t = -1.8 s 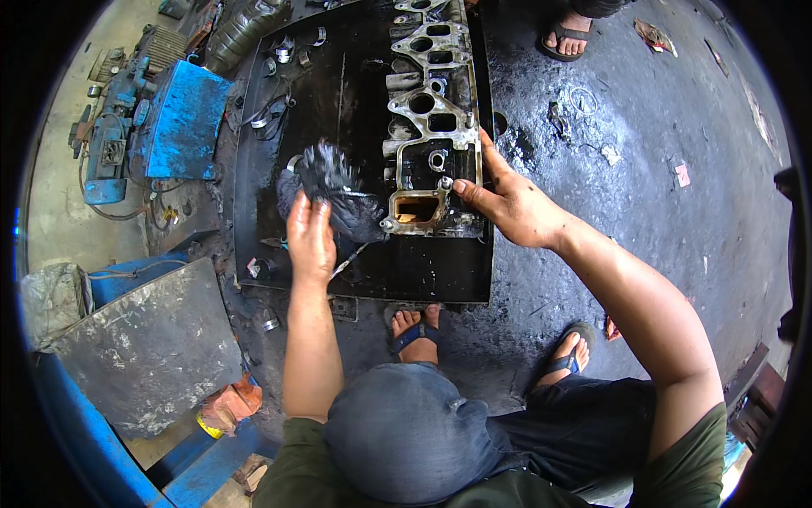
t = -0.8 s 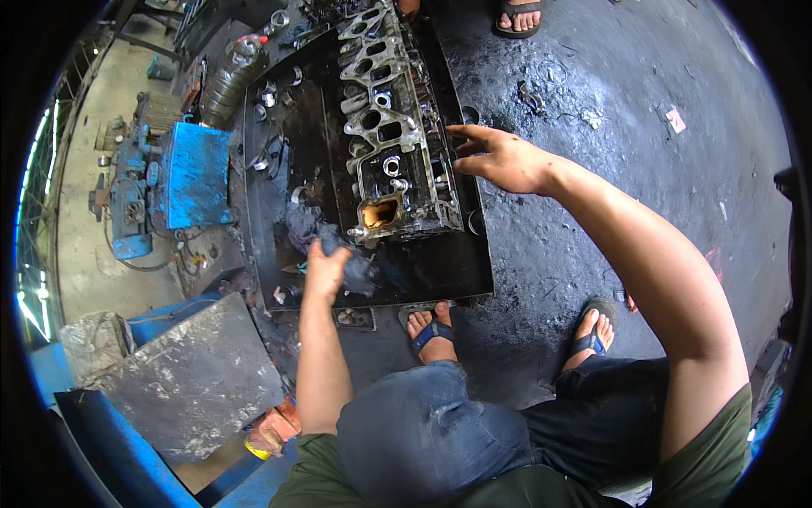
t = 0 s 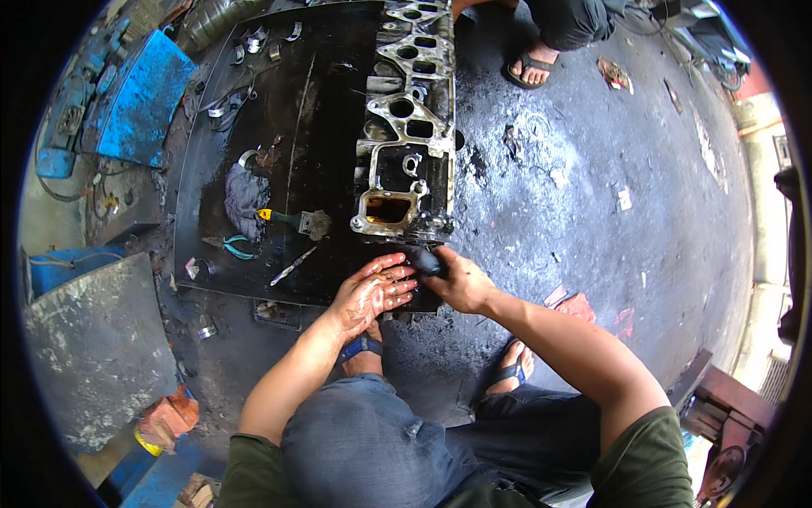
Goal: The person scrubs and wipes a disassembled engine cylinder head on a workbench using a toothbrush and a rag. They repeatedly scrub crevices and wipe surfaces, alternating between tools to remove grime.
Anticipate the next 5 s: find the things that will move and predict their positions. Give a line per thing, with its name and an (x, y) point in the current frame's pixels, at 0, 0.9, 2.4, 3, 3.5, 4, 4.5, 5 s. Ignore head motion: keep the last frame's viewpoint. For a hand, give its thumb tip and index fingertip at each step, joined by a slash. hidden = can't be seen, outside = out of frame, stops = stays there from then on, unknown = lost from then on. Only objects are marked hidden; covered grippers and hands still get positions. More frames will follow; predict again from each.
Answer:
dark rag: (426, 262) (449, 221) (457, 240) (470, 227) (460, 223) (478, 237) (480, 229) (489, 206)
left hand: (385, 271)/(395, 255) (362, 167)/(371, 151) (350, 168)/(366, 148) (348, 170)/(364, 148) (344, 169)/(364, 147) (346, 169)/(363, 148) (345, 170)/(362, 148) (358, 176)/(363, 156)
right hand: (424, 280)/(435, 263) (442, 216)/(461, 213) (443, 212)/(454, 237) (457, 216)/(470, 202) (446, 223)/(467, 210) (478, 221)/(487, 217) (459, 215)/(479, 216) (466, 200)/(489, 199)

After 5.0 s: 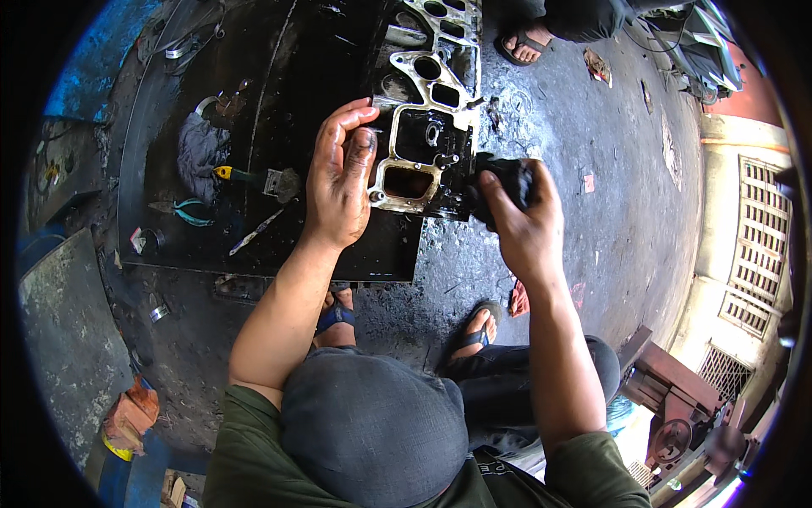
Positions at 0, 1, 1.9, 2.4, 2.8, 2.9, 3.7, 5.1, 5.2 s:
dark rag: (500, 187) (428, 290) (388, 248) (380, 241) (377, 239) (377, 238) (375, 237) (512, 240) (495, 211)
toothbrush: (255, 232) (255, 232) (384, 221) (413, 200) (400, 217) (391, 239) (367, 157) (312, 147) (322, 152)
left hand: (367, 137)/(372, 114) (294, 233)/(288, 220) (339, 259)/(367, 218) (374, 254)/(400, 212) (364, 254)/(390, 216) (364, 263)/(389, 226) (355, 156)/(346, 149) (300, 155)/(292, 153) (308, 159)/(301, 158)
right hand: (480, 178)/(498, 179) (439, 254)/(440, 263) (384, 285)/(372, 251) (373, 279)/(363, 261) (374, 279)/(362, 264) (374, 279)/(362, 264) (369, 276)/(358, 262) (493, 249)/(524, 242) (482, 224)/(508, 205)

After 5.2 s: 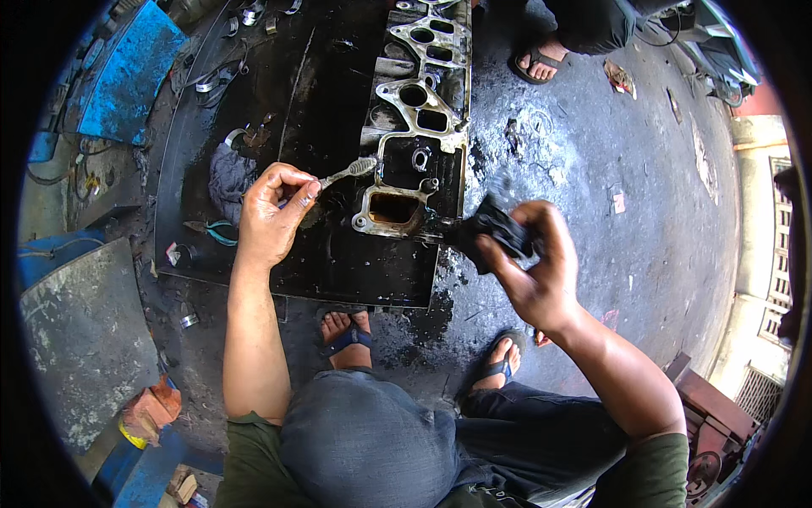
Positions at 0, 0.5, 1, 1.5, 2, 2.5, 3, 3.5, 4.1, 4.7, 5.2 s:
dark rag: (492, 234) (467, 235) (465, 237) (473, 248) (465, 242) (479, 243) (461, 244) (429, 225) (472, 235) (479, 230) (425, 207)
toothbrush: (327, 182) (348, 184) (361, 178) (355, 185) (361, 188) (394, 209) (347, 171) (347, 194) (370, 196) (344, 187) (330, 202)
left hand: (315, 188)/(309, 187) (334, 191)/(328, 192) (350, 189)/(345, 190) (343, 197)/(339, 194) (337, 190)/(319, 191) (369, 200)/(357, 192) (331, 170)/(306, 166) (332, 190)/(309, 186) (343, 188)/(325, 183) (320, 187)/(298, 182) (315, 202)/(289, 200)
right hand: (479, 248)/(506, 227) (448, 230)/(460, 213) (448, 226)/(460, 211) (486, 218)/(490, 205) (459, 252)/(457, 230) (455, 252)/(472, 216) (454, 253)/(444, 218) (458, 239)/(438, 218) (452, 250)/(456, 217) (452, 232)/(449, 215) (448, 224)/(452, 218)

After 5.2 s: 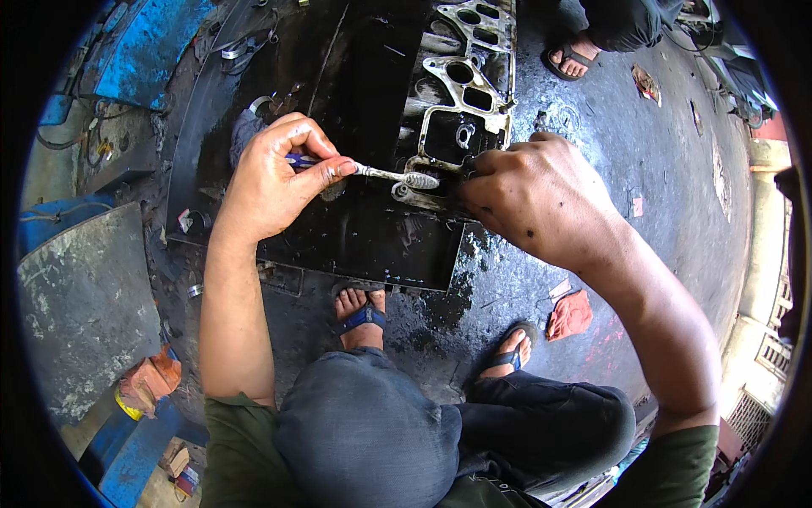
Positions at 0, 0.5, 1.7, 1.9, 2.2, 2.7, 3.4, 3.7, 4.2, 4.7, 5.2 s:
dark rag: (464, 184) (558, 195) (400, 253) (355, 236) (358, 243) (394, 250) (354, 237) (384, 241) (497, 184) (431, 141) (446, 157)
toothbrush: (365, 170) (317, 224) (473, 173) (473, 177) (462, 200) (476, 167) (358, 123) (345, 78) (391, 53) (389, 60) (394, 60)
left hand: (349, 169)/(322, 164) (309, 222)/(295, 224) (439, 243)/(462, 199) (456, 243)/(465, 193) (448, 258)/(457, 210) (461, 233)/(466, 188) (327, 212)/(333, 138) (325, 143)/(329, 88) (379, 90)/(376, 50) (380, 102)/(376, 63) (383, 98)/(382, 62)
right hand: (488, 203)/(491, 197) (541, 190)/(545, 181) (438, 282)/(425, 268) (371, 286)/(350, 265) (376, 270)/(360, 249) (413, 257)/(402, 237) (381, 260)/(357, 241) (397, 263)/(393, 246) (511, 189)/(514, 189) (424, 154)/(436, 130) (472, 131)/(444, 140)

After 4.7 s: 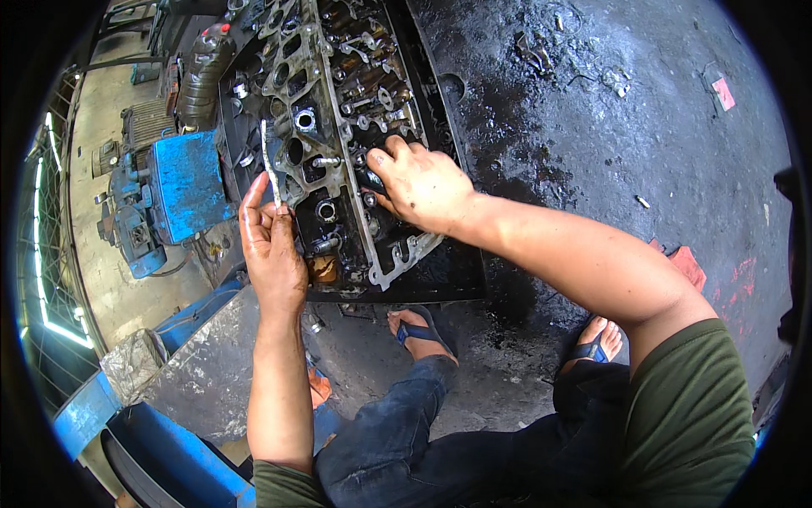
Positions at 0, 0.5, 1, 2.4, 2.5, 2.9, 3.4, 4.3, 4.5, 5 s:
dark rag: (377, 178) (417, 170) (386, 182) (433, 125) (396, 138) (387, 149) (390, 151) (374, 181) (370, 153) (381, 186)
right hand: (375, 196)/(377, 162) (423, 130)/(413, 150) (388, 174)/(386, 149) (441, 100)/(419, 115) (401, 128)/(405, 124) (373, 164)/(393, 142) (378, 164)/(395, 162) (373, 188)/(368, 151) (376, 187)/(368, 161) (396, 209)/(392, 195)

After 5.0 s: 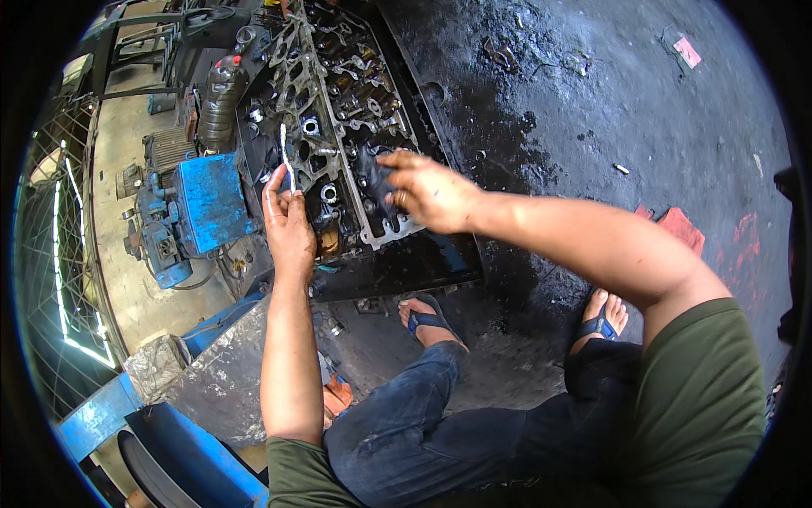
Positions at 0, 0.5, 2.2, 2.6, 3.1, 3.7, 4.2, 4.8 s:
dark rag: (377, 178) (371, 176) (330, 88) (515, 215) (436, 252) (436, 248) (440, 244) hidden
toothbrush: (287, 161) (291, 161) (392, 246) (372, 241) (296, 161) (295, 156) (268, 158) (273, 145)
left hand: (299, 192)/(285, 167) (303, 189)/(289, 163) (390, 257)/(387, 248) (365, 247)/(360, 248) (282, 164)/(276, 161) (278, 161)/(249, 152) (247, 146)/(258, 142) (270, 127)/(273, 128)
right hand: (391, 196)/(387, 186) (372, 192)/(364, 158) (339, 102)/(325, 74) (511, 214)/(515, 208) (438, 263)/(448, 245) (446, 264)/(444, 239) (441, 252)/(441, 240) (351, 214)/(354, 145)

